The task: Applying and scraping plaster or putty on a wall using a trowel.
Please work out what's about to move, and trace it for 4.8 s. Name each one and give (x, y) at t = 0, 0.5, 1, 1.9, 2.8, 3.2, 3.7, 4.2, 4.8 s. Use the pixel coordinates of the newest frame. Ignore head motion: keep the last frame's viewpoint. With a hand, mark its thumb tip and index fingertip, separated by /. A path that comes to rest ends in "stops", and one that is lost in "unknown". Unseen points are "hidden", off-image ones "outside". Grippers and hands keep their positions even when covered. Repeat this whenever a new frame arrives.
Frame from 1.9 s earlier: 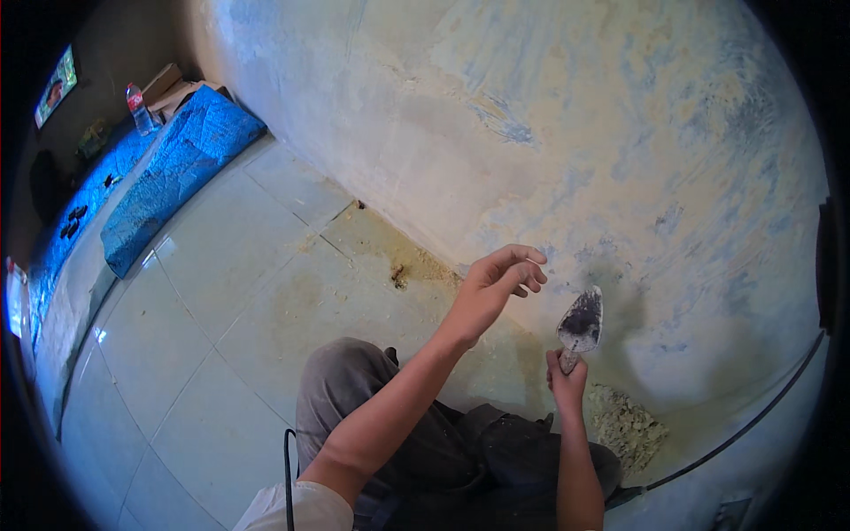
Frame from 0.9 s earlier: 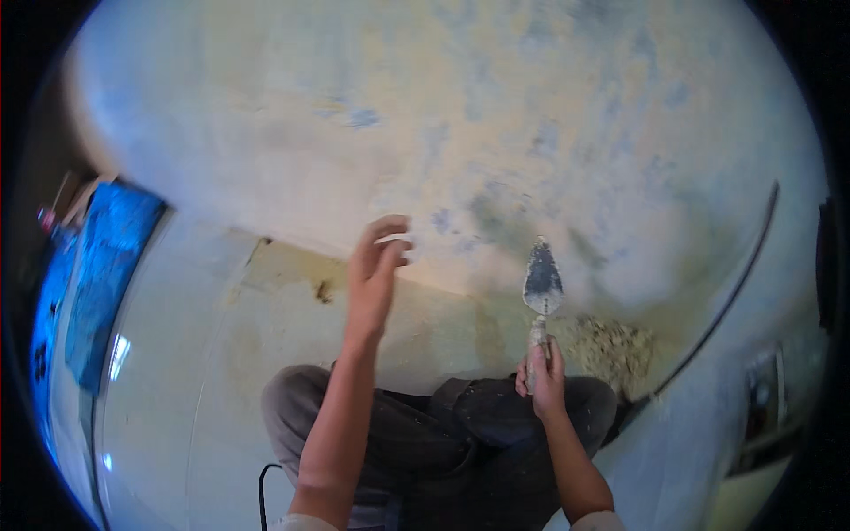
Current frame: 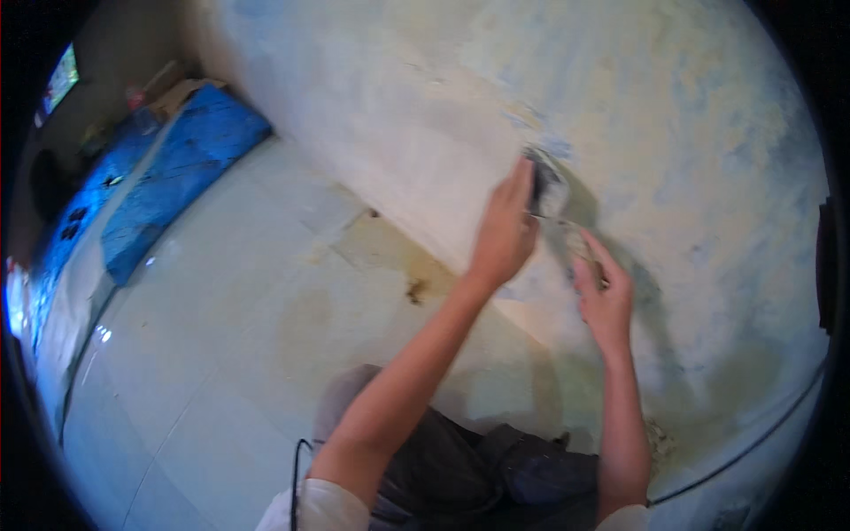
pointed metal trowel with wooden handle: (551, 202) (562, 197) (546, 292) (513, 348) (527, 339) (567, 362) (573, 361) (569, 360) (575, 345)
left hand: (526, 214)/(526, 163) (525, 222)/(531, 165) (493, 202)/(494, 135) (504, 313)/(495, 308) (521, 319)/(528, 295) (583, 377)/(610, 331) (572, 391)/(615, 329) (569, 391)/(596, 332) (573, 352)/(578, 306)
right hand: (580, 261)/(584, 235) (599, 256)/(599, 229) (555, 354)/(556, 332) (536, 392)/(547, 376) (537, 384)/(554, 385) (565, 386)/(578, 379) (550, 386)/(562, 377) (543, 388)/(555, 378) (555, 385)/(563, 375)

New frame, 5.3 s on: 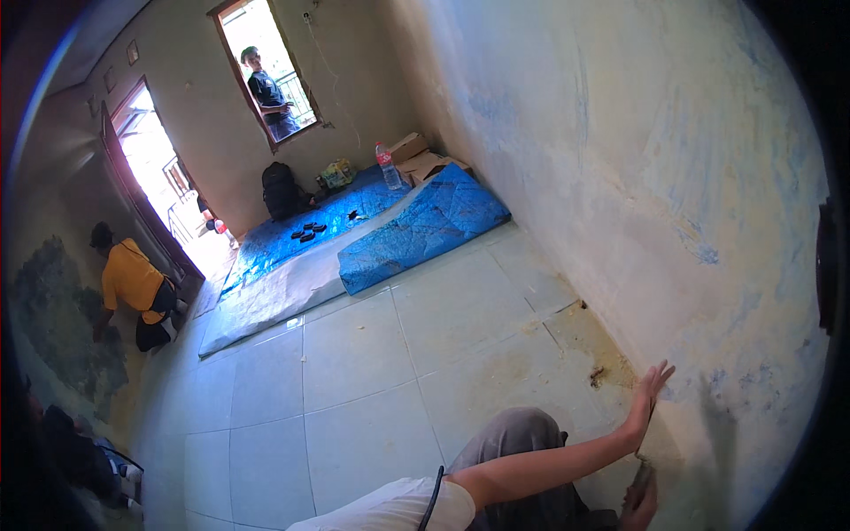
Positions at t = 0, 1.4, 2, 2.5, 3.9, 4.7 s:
pointed metal trowel with wooden handle: (643, 467) (713, 426) (724, 419) (676, 422) (689, 456) (704, 445)
left hand: (648, 371)/(662, 362) (659, 373)/(672, 371) (667, 377)/(678, 378) (670, 385)/(680, 391) (684, 393)/(691, 396) (670, 383)/(676, 395)
right hand: (641, 488)/(654, 469) (697, 449)/(682, 458) (708, 437)/(693, 444) (676, 441)/(669, 454) (674, 511)/(685, 511) (678, 488)/(692, 486)

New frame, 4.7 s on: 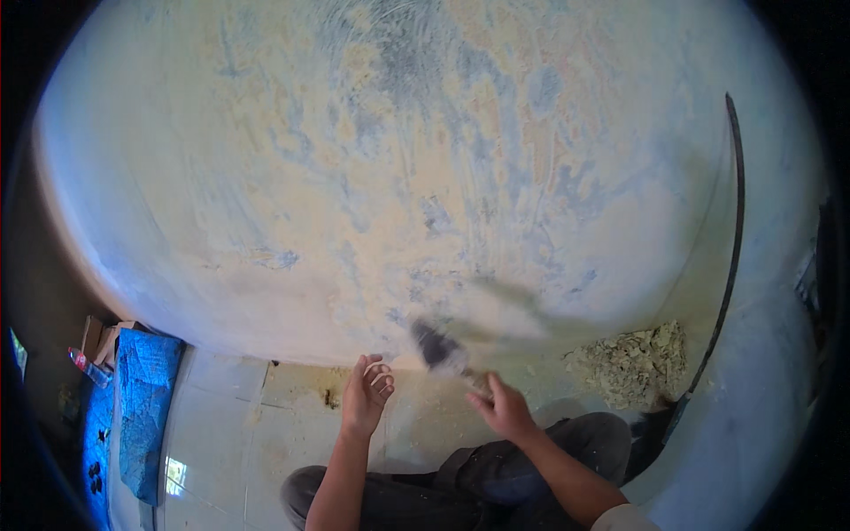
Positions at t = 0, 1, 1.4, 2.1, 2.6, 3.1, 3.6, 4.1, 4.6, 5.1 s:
pointed metal trowel with wooden handle: (446, 358) (465, 264) (439, 249) (405, 372) (409, 379) (431, 351) (393, 388) (510, 351) (473, 350) (474, 351)
left hand: (360, 359)/(378, 359) (357, 358)/(372, 354) (356, 357)/(371, 352) (346, 356)/(373, 356) (358, 368)/(381, 376) (256, 465)/(260, 456) outside (404, 416)/(417, 409) (384, 409)/(389, 404) (388, 418)/(395, 411)
right hand: (468, 398)/(481, 382) (476, 324)/(488, 302) (467, 319)/(483, 289) (444, 411)/(454, 393) (446, 420)/(456, 406) (446, 404)/(459, 399) (426, 430)/(434, 419) (473, 371)/(472, 385) (441, 371)/(441, 384) (439, 371)/(440, 386)

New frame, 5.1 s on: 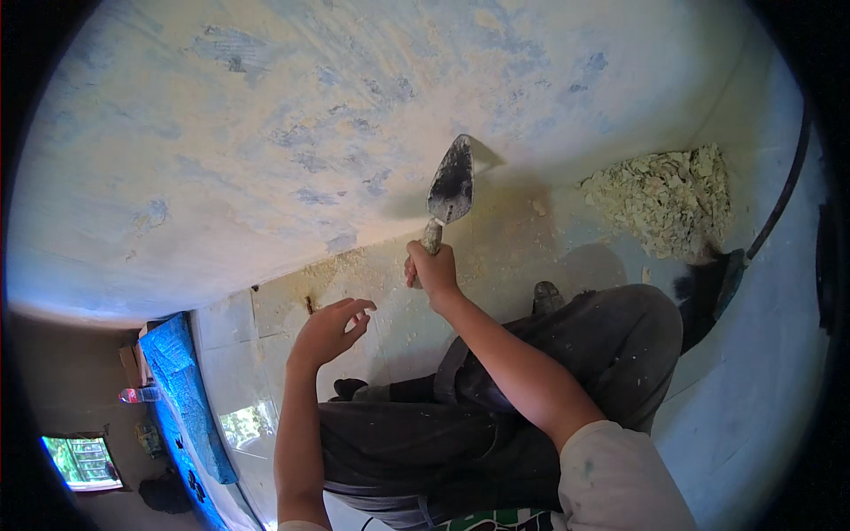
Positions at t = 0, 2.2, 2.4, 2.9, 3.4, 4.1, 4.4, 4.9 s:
pointed metal trowel with wooden handle: (449, 200) (456, 198) (461, 193) (454, 195) (396, 268) (493, 199) (481, 208) (453, 222)
right hand: (410, 241)/(416, 261) (410, 240)/(420, 260) (414, 240)/(424, 259) (411, 248)/(418, 266) (387, 277)/(392, 274) (530, 232)/(547, 215) (522, 221)/(555, 210) (532, 217)/(528, 186)

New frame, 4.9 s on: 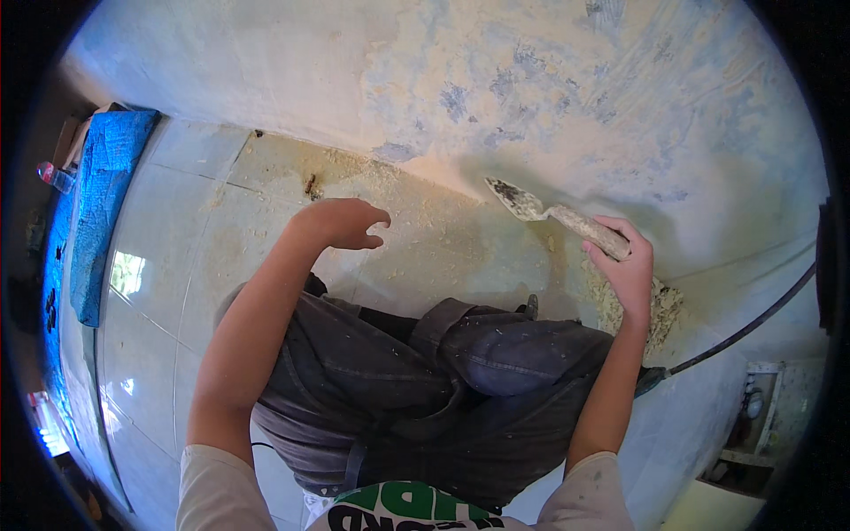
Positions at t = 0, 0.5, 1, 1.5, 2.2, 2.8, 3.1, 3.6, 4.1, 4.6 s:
pointed metal trowel with wooden handle: (530, 208) (548, 245) (524, 184) (469, 136) (518, 143) (488, 151) (486, 149) (500, 142) (512, 143) (509, 152)
left hand: (379, 243)/(384, 224) (427, 285)/(434, 261) (424, 288)/(428, 269) (440, 265)/(444, 231) (390, 295)/(393, 255) (395, 301)/(400, 256) (395, 297)/(398, 246) (392, 309)/(403, 267) (390, 297)/(394, 265) (394, 297)/(395, 267)
right hand: (590, 245)/(599, 225) (636, 151)/(630, 147) (597, 144)/(593, 149) (384, 229)/(426, 207) (425, 229)/(456, 210) (412, 235)/(439, 219) (406, 238)/(434, 221) (419, 243)/(447, 222) (421, 239)/(454, 219) (414, 233)/(446, 218)

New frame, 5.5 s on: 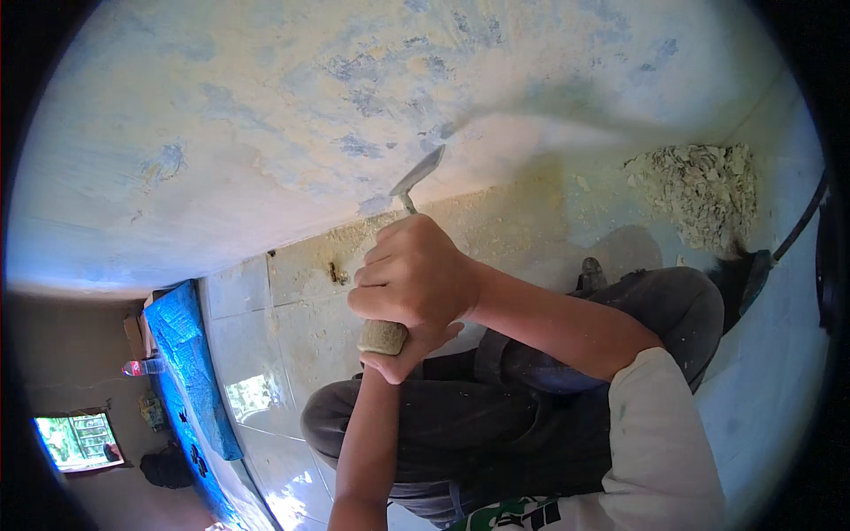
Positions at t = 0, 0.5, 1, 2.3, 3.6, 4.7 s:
pointed metal trowel with wooden handle: (405, 186) (420, 162) (425, 155) (418, 167) (418, 159) (445, 153)
left hand: (452, 324)/(440, 294) (456, 330)/(434, 291) (453, 339)/(450, 301) (453, 331)/(444, 305) (450, 328)/(442, 304) (454, 332)/(445, 311)
right hand: (378, 336)/(400, 297) (361, 341)/(396, 293) (366, 354)/(399, 296) (375, 327)/(405, 286) (367, 337)/(393, 295) (365, 315)/(397, 274)

